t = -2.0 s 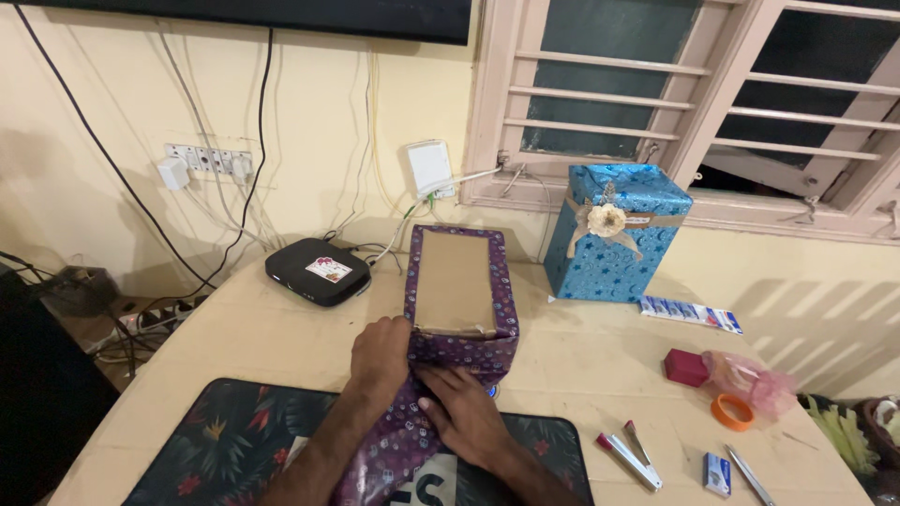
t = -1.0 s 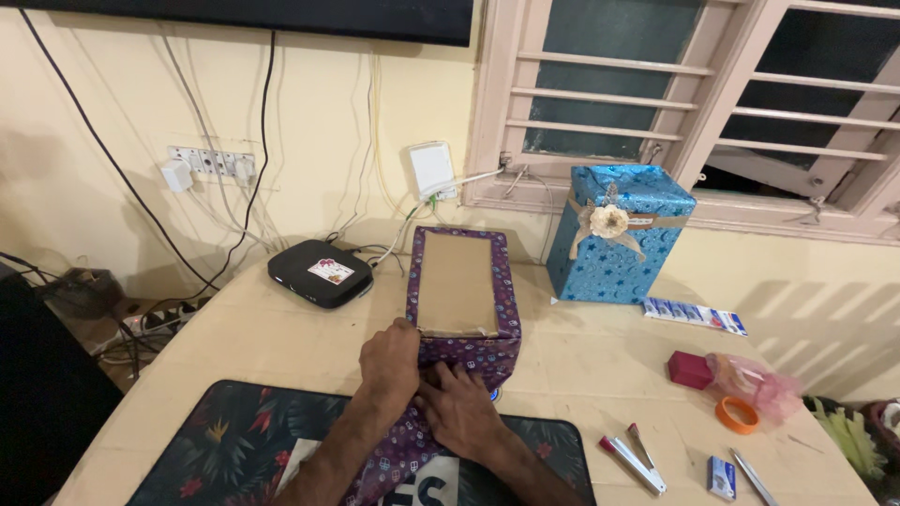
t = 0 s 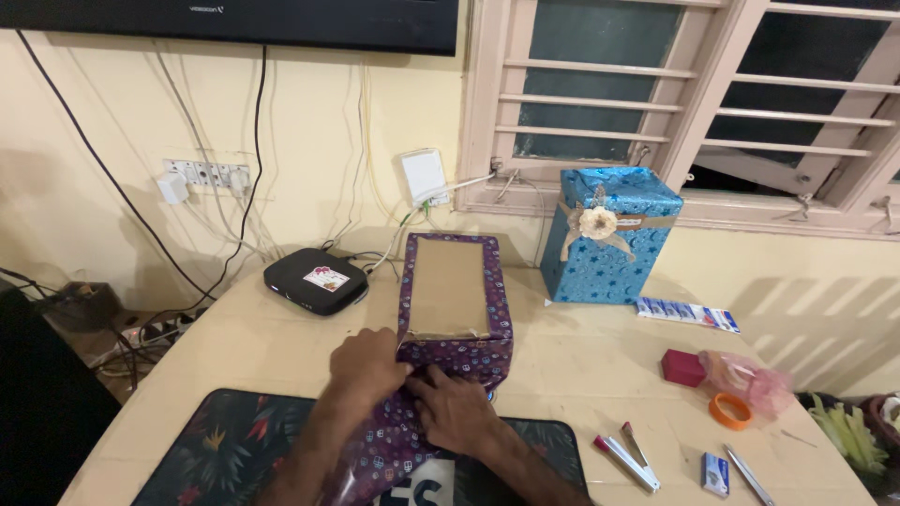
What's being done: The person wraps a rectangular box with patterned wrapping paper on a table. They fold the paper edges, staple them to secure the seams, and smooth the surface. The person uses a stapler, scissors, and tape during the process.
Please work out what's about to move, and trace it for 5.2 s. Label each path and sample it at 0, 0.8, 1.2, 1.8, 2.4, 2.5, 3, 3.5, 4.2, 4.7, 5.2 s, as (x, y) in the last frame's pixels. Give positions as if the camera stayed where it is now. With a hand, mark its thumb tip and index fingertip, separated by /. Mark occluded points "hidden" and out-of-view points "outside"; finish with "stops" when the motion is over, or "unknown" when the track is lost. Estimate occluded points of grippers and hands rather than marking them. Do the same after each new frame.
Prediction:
left hand: (409, 365)/(388, 348) (395, 389)/(369, 380) (393, 392)/(376, 373) (386, 415)/(368, 413) (371, 449)/(347, 443) (371, 446)/(347, 433) (455, 416)/(448, 380) (411, 350)/(377, 352) (415, 351)/(387, 344) (426, 352)/(398, 336) (429, 364)/(394, 314)
right hand: (422, 409)/(407, 381) (421, 403)/(406, 374) (423, 408)/(405, 367) (424, 407)/(403, 370) (425, 401)/(403, 362) (425, 397)/(403, 360) (429, 409)/(427, 379) (434, 412)/(423, 356) (423, 415)/(410, 353) (434, 398)/(421, 350) (468, 367)/(443, 343)

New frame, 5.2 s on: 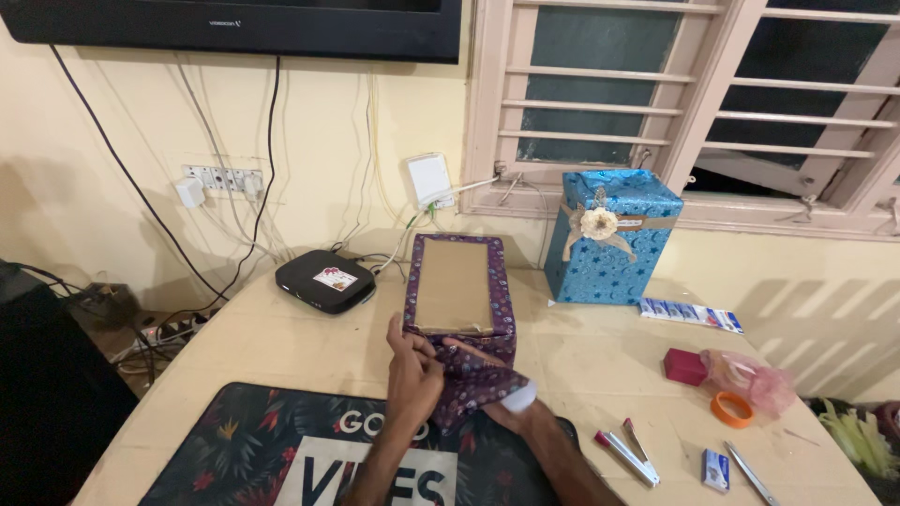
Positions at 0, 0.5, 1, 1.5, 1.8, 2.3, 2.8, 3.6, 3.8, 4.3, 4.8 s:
cardboard box in purple patterned wrapping paper: (458, 313) (463, 315) (471, 314) (476, 313) (479, 312) (478, 312) (480, 313) stops
left hand: (433, 361)/(399, 313) (433, 369)/(442, 349) (435, 360)/(438, 353) (470, 365)/(464, 310) (471, 356)/(465, 317) (473, 345)/(466, 322) (472, 344)/(466, 325) (518, 346)/(499, 329) stops
right hand: (471, 364)/(447, 341) (477, 392)/(472, 362) (496, 392)/(497, 386) (518, 380)/(516, 370) (526, 355)/(526, 346) (527, 344)/(537, 341) (561, 357)/(559, 349) (569, 337)/(565, 334) (575, 358)/(575, 332) (581, 349)/(571, 332) (568, 373)/(548, 379)

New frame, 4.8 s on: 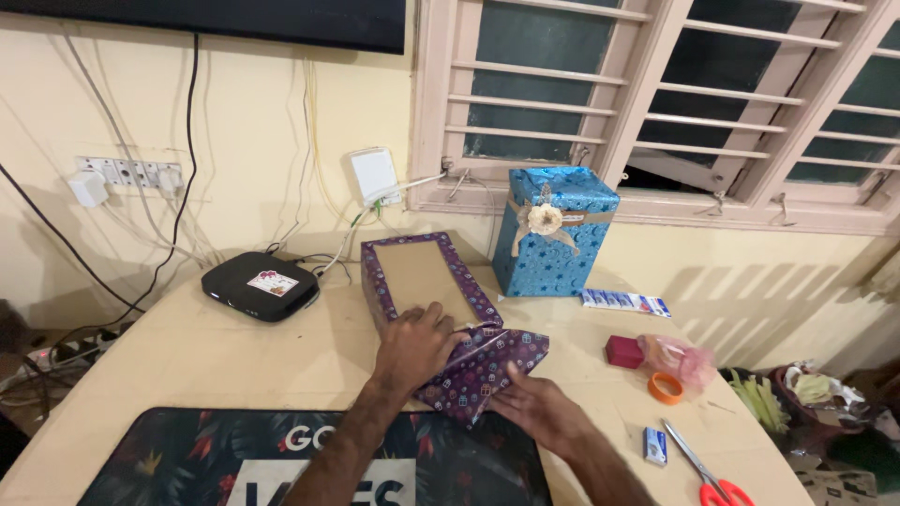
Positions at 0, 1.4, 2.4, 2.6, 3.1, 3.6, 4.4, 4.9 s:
left hand: (465, 337)/(445, 329) (446, 417)/(469, 399) (438, 464)/(440, 451) (444, 461)/(442, 449) (448, 454)/(450, 435) (447, 424)/(460, 398) (464, 385)/(449, 366) (468, 421)/(471, 378)
right hand: (513, 367)/(494, 373) (486, 483)/(482, 469) (473, 450)/(467, 432) (470, 419)/(458, 411) (472, 461)/(465, 426) (435, 485)/(447, 457) (474, 420)/(463, 426) (456, 426)/(459, 406)

